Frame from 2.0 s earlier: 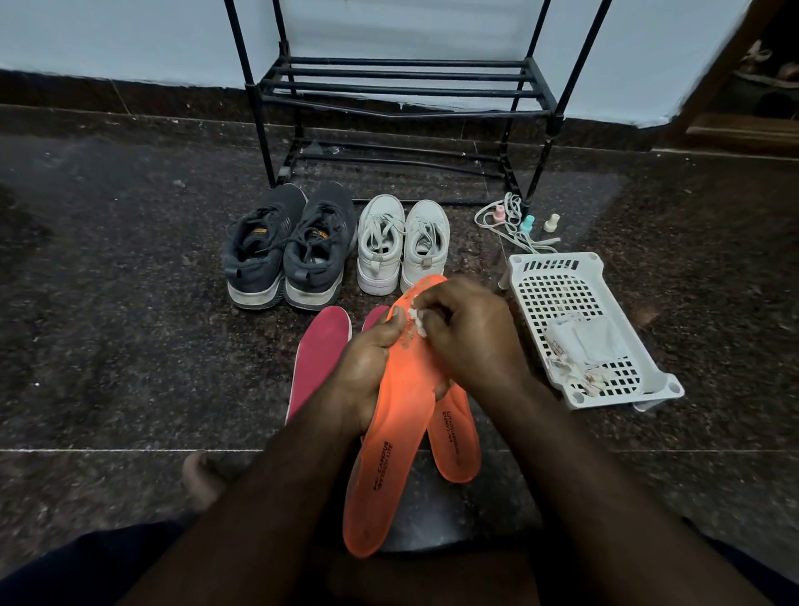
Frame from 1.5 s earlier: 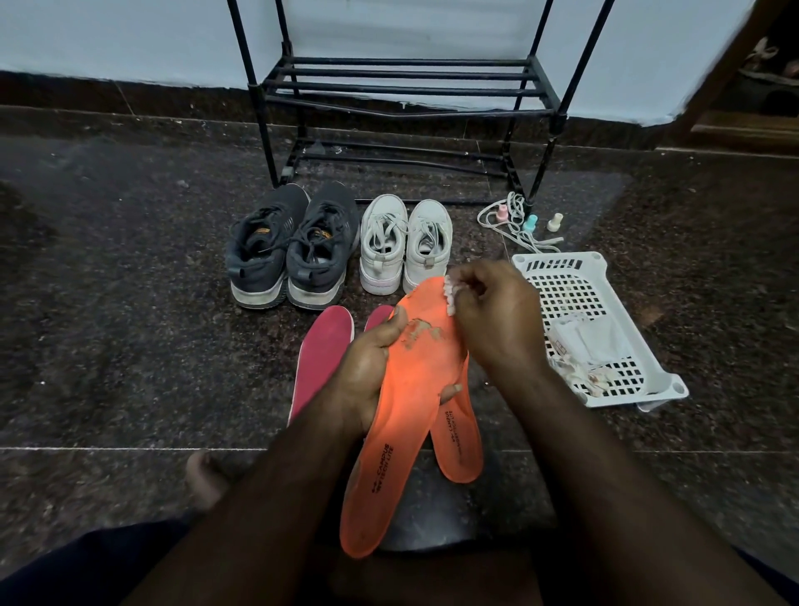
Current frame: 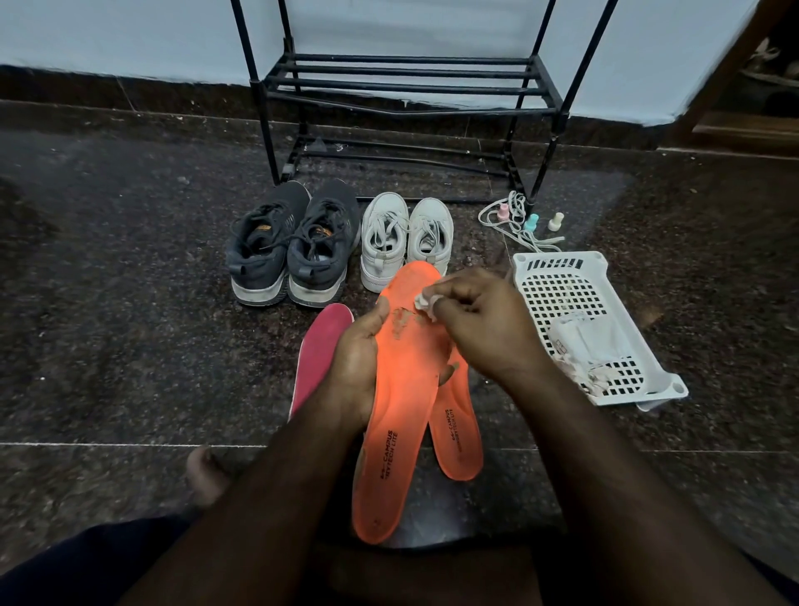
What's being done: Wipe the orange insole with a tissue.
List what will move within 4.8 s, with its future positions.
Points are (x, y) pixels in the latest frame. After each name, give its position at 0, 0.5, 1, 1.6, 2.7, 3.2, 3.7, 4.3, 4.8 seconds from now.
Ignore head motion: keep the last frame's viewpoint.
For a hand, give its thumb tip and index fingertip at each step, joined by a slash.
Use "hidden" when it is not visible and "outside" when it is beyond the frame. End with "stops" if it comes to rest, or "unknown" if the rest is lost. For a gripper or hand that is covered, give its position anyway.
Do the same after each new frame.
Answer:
orange insole with worn patch: (402, 397) (404, 399) (406, 400) (402, 399) (418, 367) (404, 357) (412, 360) (408, 357) (405, 366)
crumpled white tissue: (424, 304) (418, 315) (444, 295) (425, 332) (429, 298) (416, 326) (429, 302) (420, 306) (404, 321)
right hand: (432, 303)/(421, 295) (433, 315)/(419, 305) (451, 291)/(443, 278) (434, 328)/(428, 318) (438, 303)/(427, 291) (425, 330)/(414, 326) (445, 301)/(437, 289) (440, 306)/(420, 291) (419, 327)/(407, 315)

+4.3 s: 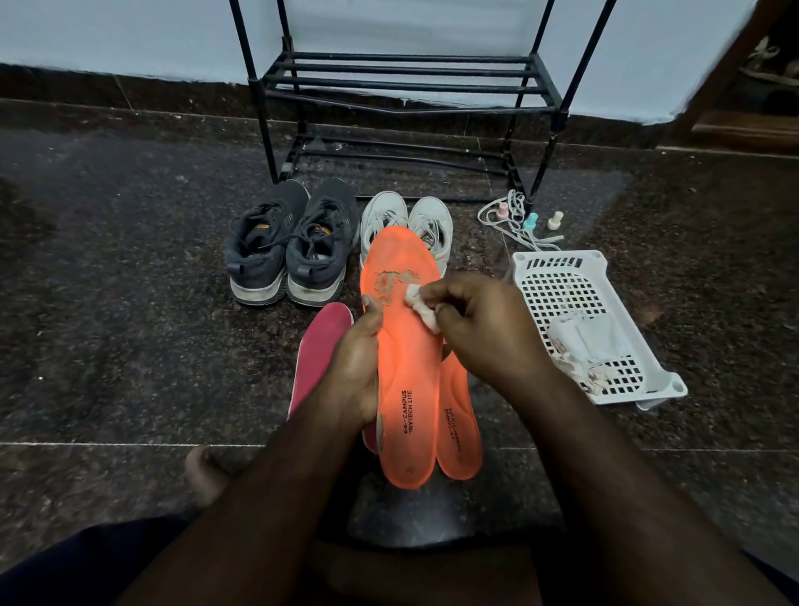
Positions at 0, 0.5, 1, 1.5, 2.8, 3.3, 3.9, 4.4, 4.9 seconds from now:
orange insole with worn patch: (407, 356) (404, 365) (402, 366) (402, 355) (387, 298) (412, 340) (412, 371) stops
crumpled white tissue: (419, 305) (403, 320) (407, 319) (430, 328) (393, 362) (443, 295) (419, 307) (440, 291) (428, 312)
left hand: (377, 294)/(432, 303) (384, 304)/(431, 314) (380, 302)/(427, 312) (372, 291)/(420, 299) (359, 291)/(424, 307) (403, 307)/(440, 314) (422, 333)/(432, 316) (428, 339)/(432, 321) (430, 338)/(436, 321)
right hand: (439, 305)/(419, 290) (418, 326)/(406, 314) (424, 323)/(413, 311) (434, 325)/(425, 316) (405, 357)/(386, 356) (449, 294)/(440, 283) (436, 315)/(425, 303) (457, 292)/(450, 277) (441, 310)/(430, 305)

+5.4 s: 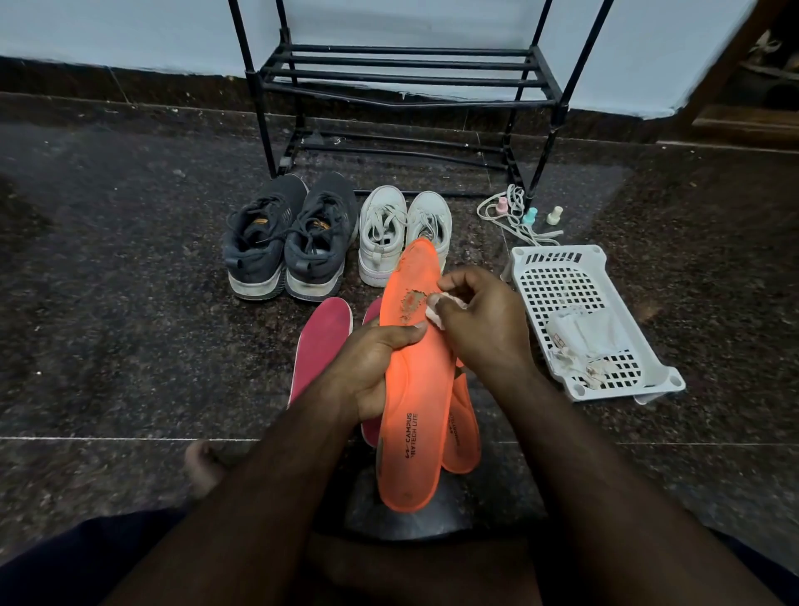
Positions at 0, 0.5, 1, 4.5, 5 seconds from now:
crumpled white tissue: (438, 309) (441, 312) (447, 310) (383, 316) (390, 315)
right hand: (435, 294)/(439, 286) (436, 295)/(439, 282) (444, 297)/(438, 285) (399, 317)/(387, 307) (407, 314)/(392, 306)

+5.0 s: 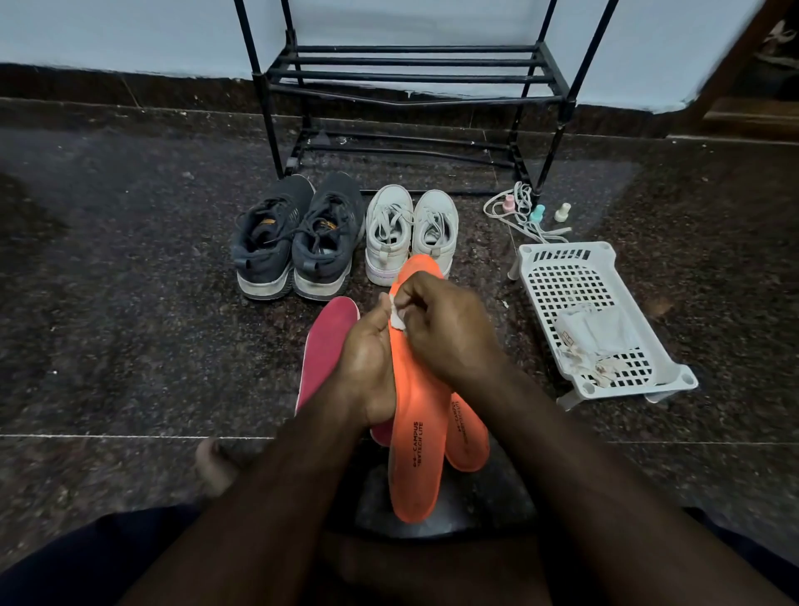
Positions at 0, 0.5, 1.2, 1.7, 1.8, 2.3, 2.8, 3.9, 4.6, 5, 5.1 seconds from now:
orange insole with worn patch: hidden (401, 375) (409, 351) (406, 309) (408, 317) (390, 307) (383, 305) (375, 307) (418, 342) stops
crumpled white tissue: (397, 314) (387, 378) (483, 315) (445, 304) (446, 302) (408, 316) (400, 368) (562, 274) (593, 346) (584, 361) (599, 369)
right hand: (414, 312)/(399, 305) (402, 368)/(389, 363) (490, 325)/(487, 304) (446, 312)/(433, 280) (447, 305)/(438, 289) (421, 331)/(407, 318) (404, 360)/(394, 356) (571, 282)/(568, 260) (602, 350)/(595, 338) (577, 354)/(578, 347) (597, 335)/(592, 338)

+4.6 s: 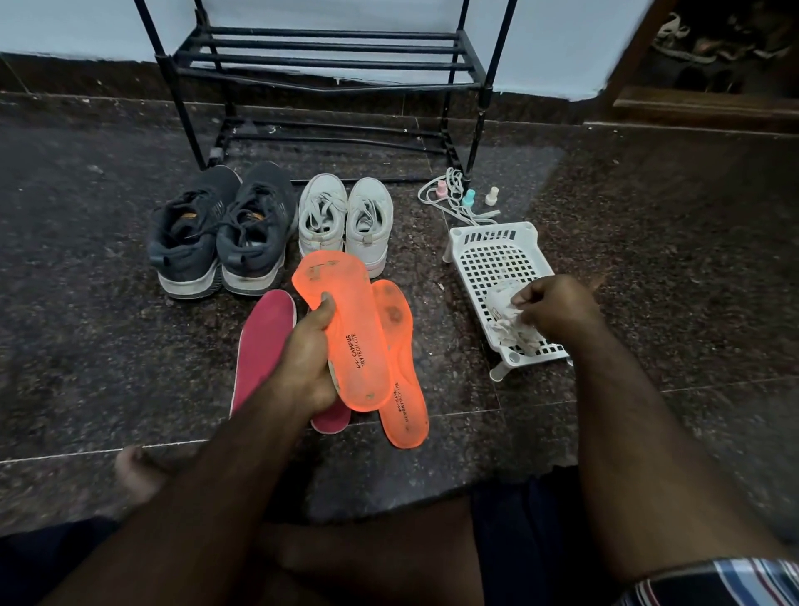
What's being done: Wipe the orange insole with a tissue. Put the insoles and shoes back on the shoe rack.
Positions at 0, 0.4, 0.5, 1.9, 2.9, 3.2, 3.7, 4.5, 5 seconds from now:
orange insole with worn patch: (350, 327) (350, 329) (349, 328) (363, 338) (430, 356) (431, 359) (429, 328) (454, 304) (419, 221)
orange insole with dark smudge: (402, 369) (402, 369) (402, 369) (402, 369) (387, 357) (390, 350) (385, 337) (379, 335) (363, 247)
crumpled white tissue: (517, 319) (511, 333) (523, 340) (523, 340) (523, 340) (523, 340) (523, 340) hidden hidden
left hand: (332, 295)/(367, 300) (333, 295)/(369, 301) (331, 295)/(367, 301) (357, 309)/(379, 326) (400, 382)/(370, 366) (402, 379)/(398, 348) (376, 378)/(376, 321) (364, 389)/(370, 271) (367, 286)/(387, 218)
right hand: (523, 321)/(517, 311) (503, 327)/(504, 321) (518, 308)/(515, 311) (381, 324)/(378, 332) (450, 361)/(451, 354) (454, 363)/(446, 358) (447, 348)/(440, 319) (465, 341)/(470, 278) (424, 246)/(421, 221)

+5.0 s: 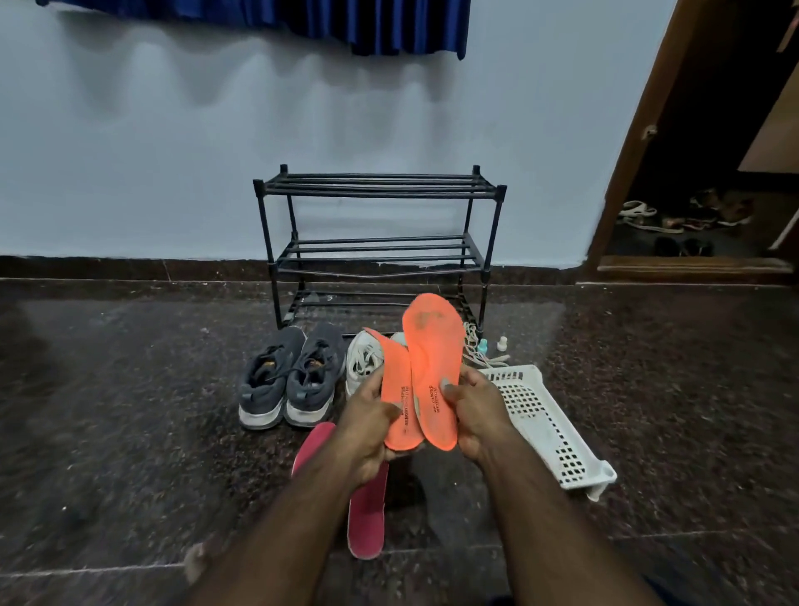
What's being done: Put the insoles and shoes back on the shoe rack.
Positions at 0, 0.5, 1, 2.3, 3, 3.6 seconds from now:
orange insole with worn patch: (436, 369) (431, 285) (427, 230) (444, 317) (442, 233) (434, 253)
orange insole with dark smudge: (397, 387) (410, 265) (412, 242) (410, 270) (408, 254) (407, 250)
left hand: (400, 416)/(414, 367) (422, 292)/(420, 274) (405, 276)/(409, 246) (405, 303)/(399, 280) (401, 274)/(395, 247) (398, 270)/(396, 264)
right hand: (441, 387)/(437, 369) (446, 303)/(442, 280) (443, 235)/(433, 252) (452, 321)/(449, 307) (450, 250)/(451, 236) (437, 260)/(445, 257)

